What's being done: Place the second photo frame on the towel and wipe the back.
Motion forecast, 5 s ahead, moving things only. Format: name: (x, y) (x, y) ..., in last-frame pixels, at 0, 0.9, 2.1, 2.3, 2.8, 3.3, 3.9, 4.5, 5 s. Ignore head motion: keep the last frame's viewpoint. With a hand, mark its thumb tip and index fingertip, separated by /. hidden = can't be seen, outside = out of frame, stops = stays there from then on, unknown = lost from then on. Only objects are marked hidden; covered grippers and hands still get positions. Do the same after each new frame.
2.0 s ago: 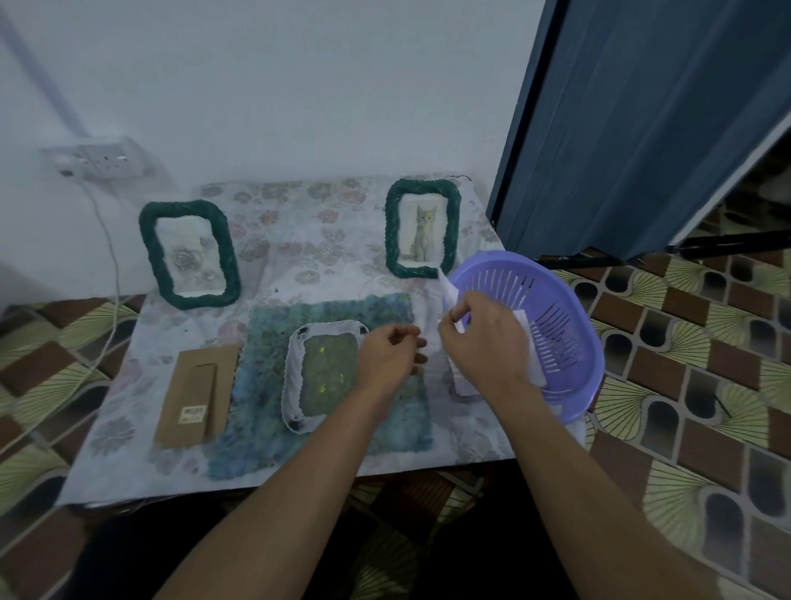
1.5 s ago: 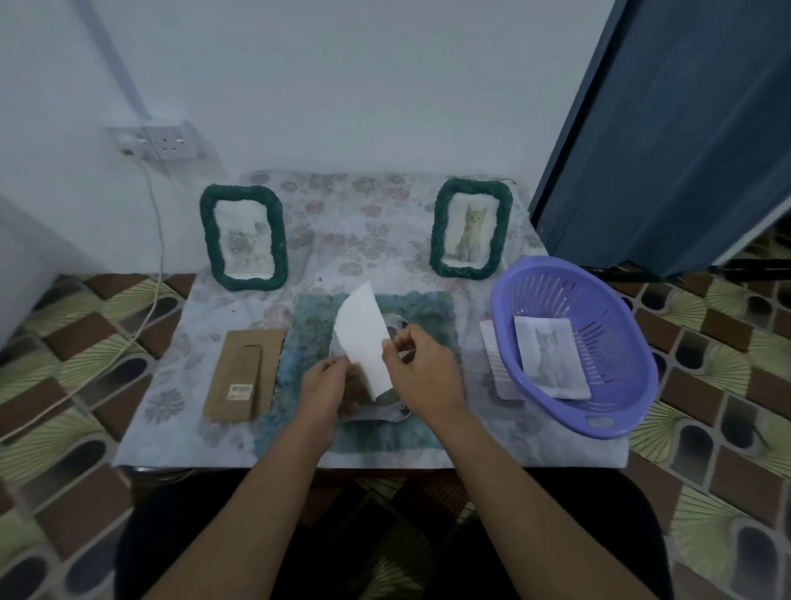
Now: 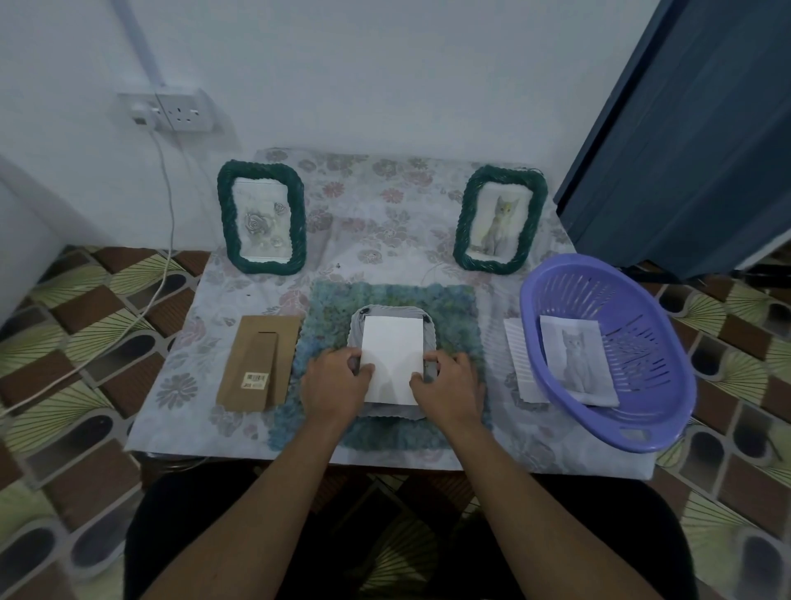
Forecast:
brown cardboard frame backing: (260, 362) (260, 362) (280, 331) (326, 328) (392, 353) (391, 358) stops
left hand: (371, 362)/(362, 354) (325, 358)/(323, 351) (242, 339)/(235, 334) (289, 338)/(286, 332) (366, 357)/(354, 353) (367, 362)/(357, 357) (368, 363)/(361, 363) (367, 366)/(353, 382) (365, 366)/(365, 379)
right hand: (415, 373)/(424, 358) (345, 375)/(342, 361) (309, 352)/(311, 343) (360, 340)/(357, 343) (420, 357)/(425, 361) (414, 366)/(417, 372) (415, 367)/(417, 376) (426, 368)/(423, 371) (419, 357)/(419, 351)

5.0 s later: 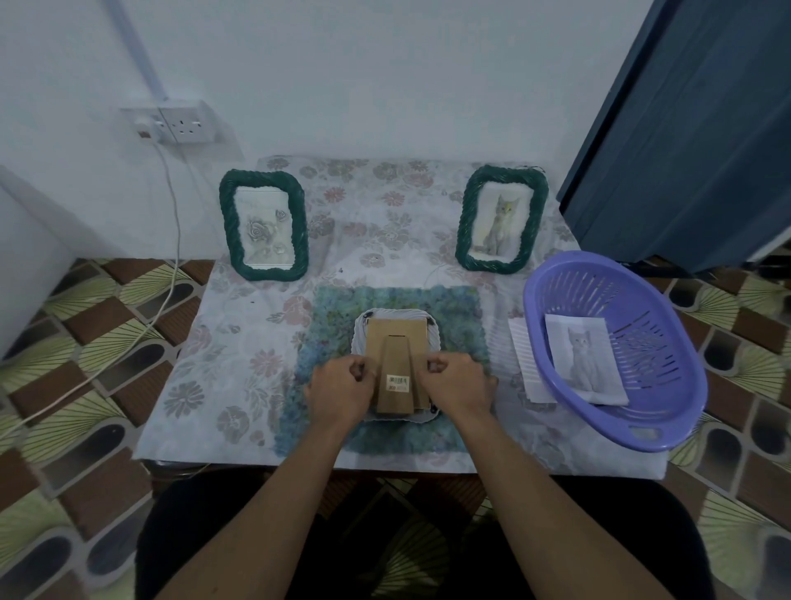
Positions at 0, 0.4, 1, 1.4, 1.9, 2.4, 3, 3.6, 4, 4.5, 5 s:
left hand: (369, 369)/(370, 383) (365, 357)/(359, 350) (367, 323)/(360, 307) (367, 323)/(369, 309) (365, 322)/(370, 315) (364, 325)/(370, 319) (384, 384)/(371, 345) stops
right hand: (423, 360)/(423, 354) (416, 354)/(422, 337) (384, 368)/(391, 333) (382, 372)/(390, 334) (382, 372)/(389, 332) (380, 373)/(390, 334) (403, 361)/(390, 335) (418, 340)/(423, 318) (426, 331)/(432, 319) (408, 334)/(431, 323) (410, 333)/(427, 324)

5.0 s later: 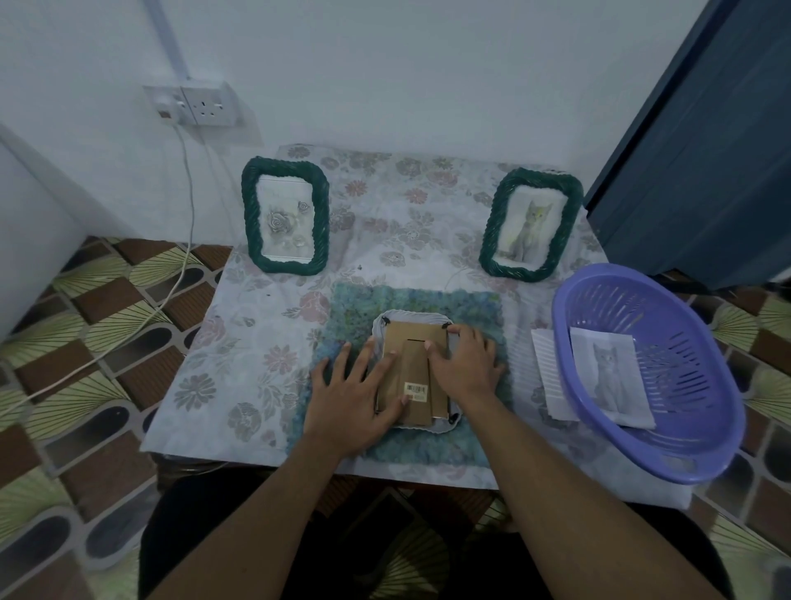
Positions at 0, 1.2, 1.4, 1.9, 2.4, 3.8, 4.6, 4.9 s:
left hand: (405, 392)/(392, 348) (387, 414)/(386, 388) (389, 416)/(384, 399) (389, 412)/(383, 402) (385, 402)/(375, 407) (396, 398)/(392, 368) stops
right hand: (430, 338)/(448, 329) (421, 370)/(419, 341) (423, 372)/(420, 342) (420, 371)/(419, 343) (421, 372)/(419, 343) (451, 390)/(452, 382) (445, 416)/(450, 418) (446, 418)/(445, 414)

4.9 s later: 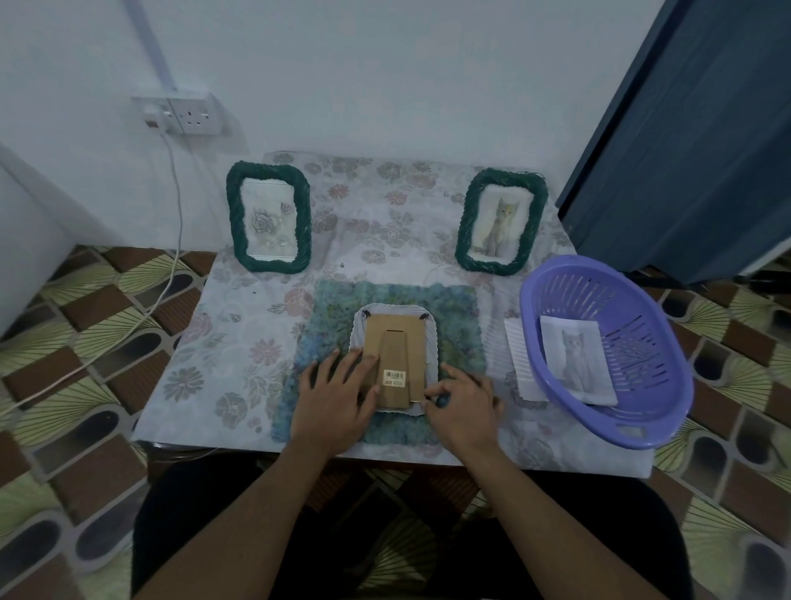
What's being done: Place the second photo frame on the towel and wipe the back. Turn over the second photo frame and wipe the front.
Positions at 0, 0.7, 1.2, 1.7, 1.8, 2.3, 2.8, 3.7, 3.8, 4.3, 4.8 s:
paper print with leaf drawing: hidden hidden hidden hidden hidden hidden (464, 332) (441, 322) (437, 318) (414, 303) (413, 295)
pale grey woven photo frame: (394, 359) (394, 359) (394, 359) (394, 359) (392, 357) (402, 348) (467, 338) (443, 326) (439, 322) (415, 307) (415, 297)
blue-green towel: (389, 362) (389, 362) (389, 362) (389, 362) (389, 362) (389, 362) (389, 362) (372, 364) (371, 362) (397, 332) (380, 311)
left hand: (375, 384)/(372, 358) (376, 383)/(372, 358) (376, 384)/(365, 347) (374, 382)/(346, 355) (370, 376)/(351, 355) (365, 340)/(366, 336) (461, 373)/(473, 365) (359, 317)/(359, 341) (370, 305)/(370, 329) (385, 326)/(393, 312) (370, 312)/(381, 297)
right hand: (423, 401)/(422, 397) (420, 397)/(416, 400) (441, 377)/(413, 370) (393, 378)/(389, 346) (393, 377)/(391, 346) (401, 358)/(397, 338) (477, 310)/(468, 305) (476, 314)/(458, 298) (472, 312)/(452, 298) (456, 283)/(449, 280) (457, 283)/(450, 269)

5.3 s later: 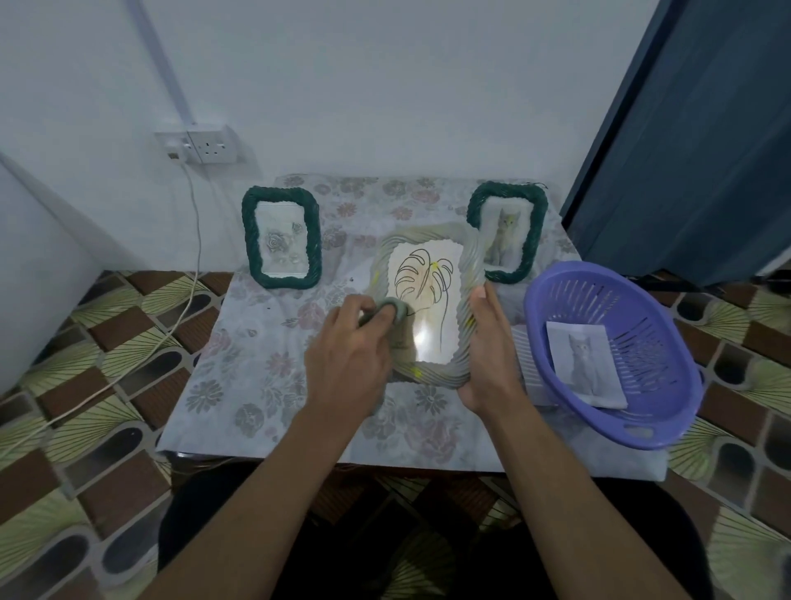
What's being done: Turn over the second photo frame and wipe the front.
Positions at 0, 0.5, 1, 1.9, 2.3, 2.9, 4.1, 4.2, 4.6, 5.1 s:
paper print with leaf drawing: (424, 301) (420, 303) (417, 300) (407, 267) (433, 327) (431, 321) (424, 270) (433, 320) (419, 320) (427, 319)
pale grey woven photo frame: (426, 304) (423, 305) (419, 305) (410, 318) (414, 320) (417, 322) (419, 317) (418, 322) (409, 324) (419, 321)
blue-green towel: (392, 319) (395, 316) (408, 325) (400, 333) (401, 320) (399, 323) (411, 348) (398, 328) (386, 325) (392, 329)
left hand: (378, 326)/(388, 310) (389, 322)/(396, 310) (401, 329)/(412, 320) (419, 311)/(420, 286) (410, 299)/(398, 278) (399, 300)/(390, 287) (423, 341)/(416, 292) (408, 310)/(390, 260) (382, 293)/(355, 253) (392, 299)/(366, 254)
right hand: (469, 290)/(463, 276) (464, 283)/(463, 275) (462, 288)/(459, 282) (446, 294)/(444, 291) (451, 300)/(450, 282) (459, 293)/(459, 281) (464, 288)/(461, 278) (456, 292)/(453, 282) (445, 301)/(433, 286) (456, 284)/(451, 279)

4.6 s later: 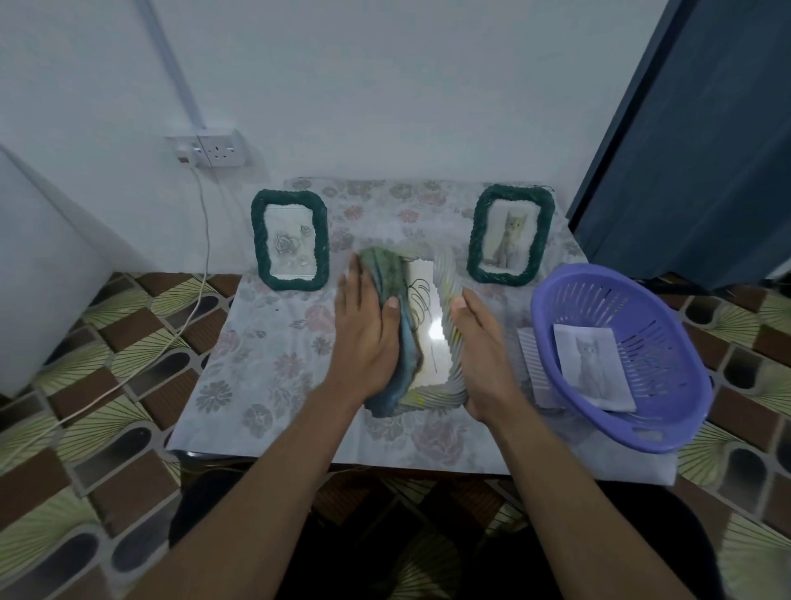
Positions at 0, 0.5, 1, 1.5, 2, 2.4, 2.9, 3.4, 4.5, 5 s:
paper print with leaf drawing: (428, 322) (435, 320) (436, 329) (435, 301) (413, 339) (422, 354) (409, 312) (429, 335) hidden hidden
pale grey woven photo frame: (418, 325) (427, 323) (428, 331) (432, 320) (416, 343) (429, 360) (413, 318) (419, 342) (417, 347) (419, 350)
blue-green towel: (394, 327) (401, 330) (399, 340) (419, 361) (363, 315) (360, 335) (360, 338) (387, 331) (391, 344) (387, 344)
left hand: (390, 295)/(364, 256) (401, 301)/(375, 257) (394, 303)/(371, 273) (424, 360)/(415, 307) (358, 270)/(360, 267) (389, 308)/(379, 293) (338, 304)/(331, 307) (402, 317)/(384, 278) (414, 297)/(391, 317) (405, 282)/(384, 312)
right hand: (453, 303)/(441, 288) (464, 286)/(459, 281) (461, 294)/(454, 287) (479, 288)/(471, 282) (449, 312)/(438, 304) (468, 312)/(436, 320) (431, 329)/(441, 302) (430, 338)/(434, 301) (423, 308)/(412, 279) (423, 313)/(409, 284)

